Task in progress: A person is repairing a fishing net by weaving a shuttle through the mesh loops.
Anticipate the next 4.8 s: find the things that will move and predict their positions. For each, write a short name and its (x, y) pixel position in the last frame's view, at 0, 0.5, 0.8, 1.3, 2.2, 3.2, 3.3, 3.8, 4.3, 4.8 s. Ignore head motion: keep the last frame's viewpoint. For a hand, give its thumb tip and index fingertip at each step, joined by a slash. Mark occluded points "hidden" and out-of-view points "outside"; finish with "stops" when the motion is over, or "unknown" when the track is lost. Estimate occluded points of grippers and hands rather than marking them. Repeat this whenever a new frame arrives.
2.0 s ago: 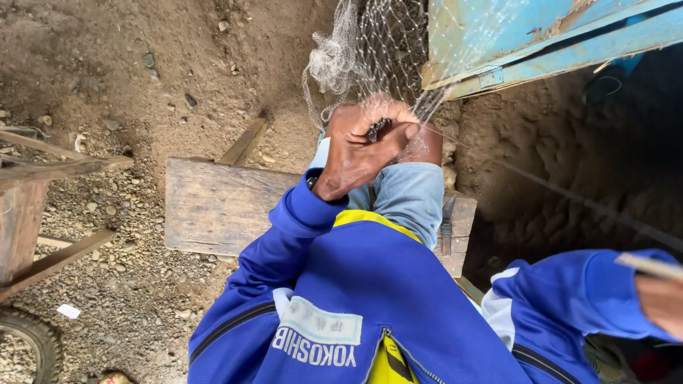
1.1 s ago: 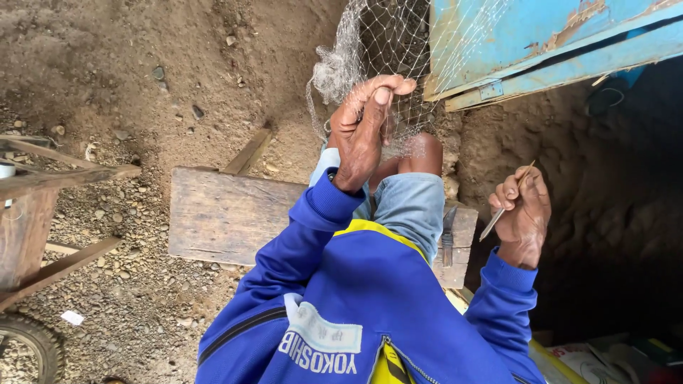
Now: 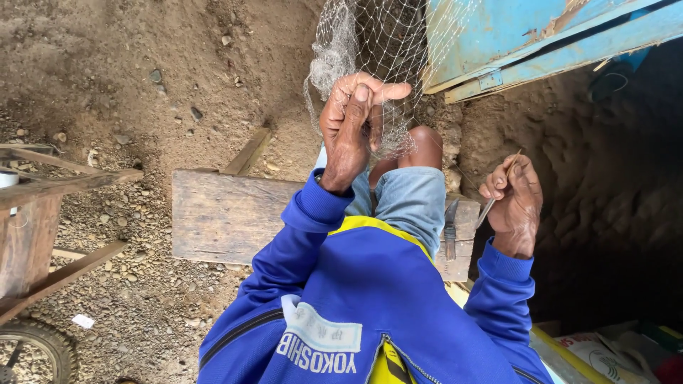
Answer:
white fishing net: (376, 51) (353, 49) (358, 49) (362, 46) (371, 52) (364, 50) (367, 52) (358, 53) (358, 60) (372, 69)
wooden netting shuttle: (498, 190) (509, 155) (510, 114) (509, 55) (461, 51) (439, 46) (448, 50) (424, 118) (593, 184) (483, 235)
left hand: (359, 87)/(374, 86) (336, 92)/(353, 93) (339, 91)/(355, 96) (344, 93)/(359, 97) (374, 101)/(383, 96) (401, 105)/(400, 110) (408, 107)/(407, 113) (382, 115)/(393, 118) (366, 117)/(379, 110) (385, 117)/(397, 121)
right hand: (517, 169)/(509, 162) (516, 138)/(518, 127) (486, 116)/(488, 114) (460, 57)/(452, 67) (430, 84)/(428, 82) (539, 134)/(519, 134) (484, 165)/(477, 151) (402, 166)/(401, 177) (662, 208)/(676, 185) (505, 231)/(488, 223)

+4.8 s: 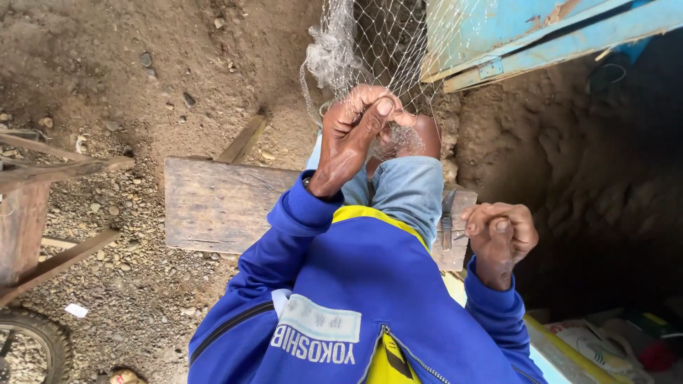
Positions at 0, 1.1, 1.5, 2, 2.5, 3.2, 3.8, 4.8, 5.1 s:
white fishing net: (376, 53) (382, 68) (389, 68) (395, 69) (403, 70) (395, 67) (391, 55) stops
wooden netting shuttle: (482, 227) (478, 223) (461, 221) (449, 229) (394, 254) (363, 225) (460, 122) (436, 118) (414, 272)
left hand: (388, 104)/(400, 109) (396, 121)/(401, 123) (416, 139)/(419, 123) (421, 143)/(421, 136) (421, 147)/(428, 148) (416, 135)/(420, 137) (422, 134)/(420, 129) (433, 133)/(430, 131) (424, 122)/(425, 120)
right hand: (505, 223)/(487, 215) (480, 214)/(466, 206) (461, 215)/(448, 205) (442, 230)/(433, 213) (390, 260)/(372, 244) (359, 229)/(338, 209) (460, 115)/(448, 110) (429, 125)/(436, 116) (413, 273)/(413, 279)

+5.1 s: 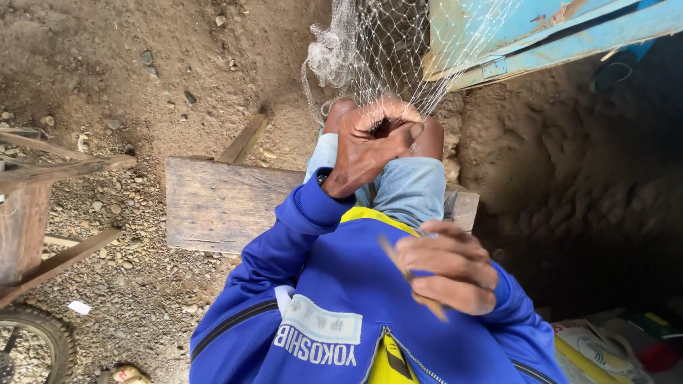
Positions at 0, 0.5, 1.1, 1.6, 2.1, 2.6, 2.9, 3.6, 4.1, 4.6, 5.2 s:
white fishing net: (386, 55) (385, 63) (398, 72) (399, 76) (397, 76) (396, 76) (396, 77) (400, 80) (398, 79) (388, 68) (384, 65)
wooden netting shuttle: (412, 278) (389, 248) (398, 232) (396, 229) (404, 230) (430, 226) (445, 225) (434, 234) (364, 252) (401, 192) (450, 114)
left hand: (423, 126)/(424, 124) (422, 135)/(421, 127) (421, 143)/(422, 139) (418, 146)/(421, 145) (417, 141)/(419, 139) (418, 136)/(420, 132) (416, 134)/(419, 131) (419, 149)/(419, 142) (413, 154)/(411, 148) (411, 136)/(408, 145) (414, 142)/(410, 137)
right hand: (411, 280)/(411, 285) (385, 236)/(381, 228) (397, 215)/(387, 213) (393, 209)/(382, 209) (398, 210)/(388, 210) (425, 208)/(417, 206) (443, 208)/(434, 202) (420, 225)/(416, 212) (353, 253)/(342, 232) (522, 125)/(547, 122) (435, 121)/(431, 116)

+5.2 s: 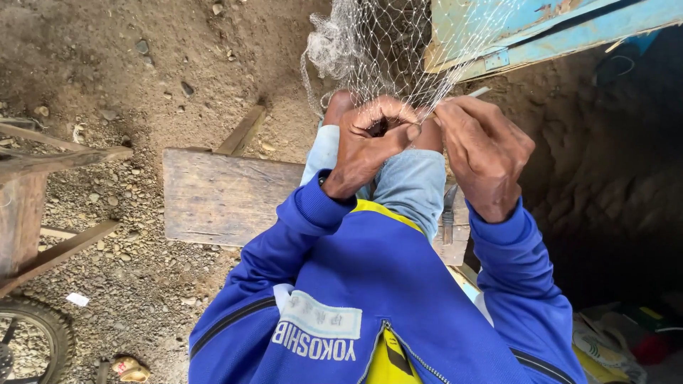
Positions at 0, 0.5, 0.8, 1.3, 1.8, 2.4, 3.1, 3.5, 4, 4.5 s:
white fishing net: (386, 53) (390, 51) (383, 50) (373, 47) (385, 51) stops
wooden netting shuttle: (454, 103) (439, 94) (437, 264) (452, 196) (463, 141) (446, 142) hidden hidden (512, 177) (490, 152)
left hand: (416, 133)/(413, 128) (419, 122)/(421, 118) (415, 115)/(414, 114) (407, 101)/(413, 91) (415, 114)/(417, 101) (407, 94)/(413, 81) (387, 78)/(397, 76) (384, 78)/(394, 83) (397, 95)/(405, 92) (397, 91)/(405, 93)
right hand: (438, 111)/(435, 106) (422, 137)/(421, 136) (422, 266)/(435, 271) (430, 218)/(419, 205) (468, 120)/(458, 114) (416, 122)/(421, 117) (406, 131)/(423, 137) (422, 133)/(420, 129) (516, 147)/(496, 153) (493, 141)/(494, 136)

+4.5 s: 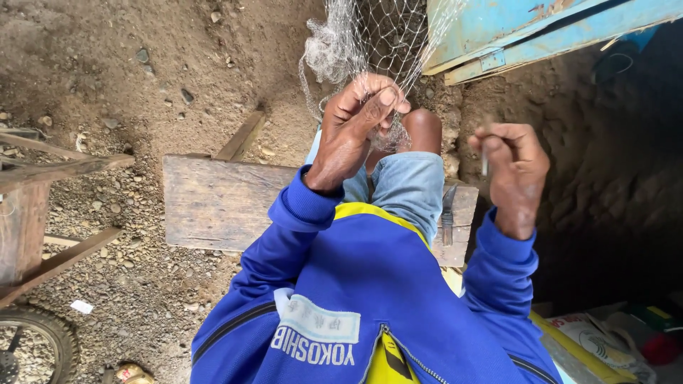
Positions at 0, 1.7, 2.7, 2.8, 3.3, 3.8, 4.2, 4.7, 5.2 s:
white fishing net: (376, 49) (389, 55) (385, 52) stops
wooden netting shuttle: (486, 151) (651, 68) (453, 129) (443, 138) (583, 181) (462, 139) (479, 124) (467, 112) (461, 112)
left hand: (388, 92)/(398, 94) (418, 124)/(422, 120) (398, 110)/(414, 105) (406, 106)/(416, 106) (405, 113)/(416, 111) (432, 141)/(419, 104) (423, 131)/(417, 104) (417, 119)/(417, 109) (417, 113)/(415, 114)
right hand: (488, 140)/(489, 135) outside (438, 129)/(440, 122) (431, 138)/(433, 131) (603, 209)/(618, 190) (435, 144)/(444, 130) (453, 119)/(445, 119) (449, 104)/(439, 103) (440, 107)/(430, 109)

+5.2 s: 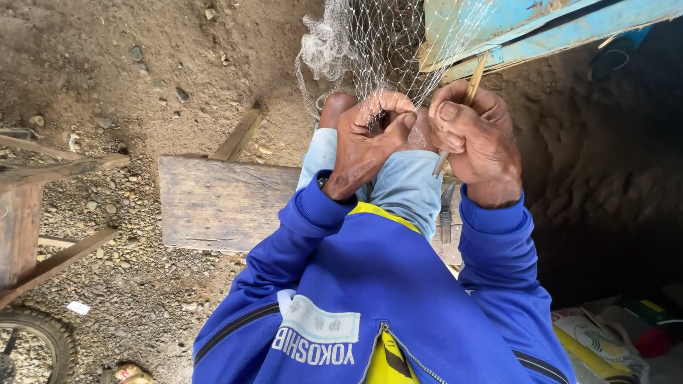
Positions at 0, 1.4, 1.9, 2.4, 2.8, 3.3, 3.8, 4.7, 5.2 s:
white fishing net: (380, 53) (382, 58) (383, 61) (364, 54) (378, 58) (378, 68) (383, 71) (361, 57) (393, 57)
wooden netting shuttle: (461, 113) hidden hidden hidden (632, 134) (612, 141) (607, 128) (610, 153) (464, 288)
left hand: (417, 113)/(415, 115) (418, 126)/(421, 122) (415, 126)/(415, 124) (389, 110)/(395, 108) (404, 117)/(408, 116) (395, 124)/(400, 128) (403, 129)/(407, 128) (398, 110)/(400, 108) (429, 143)/(422, 132)

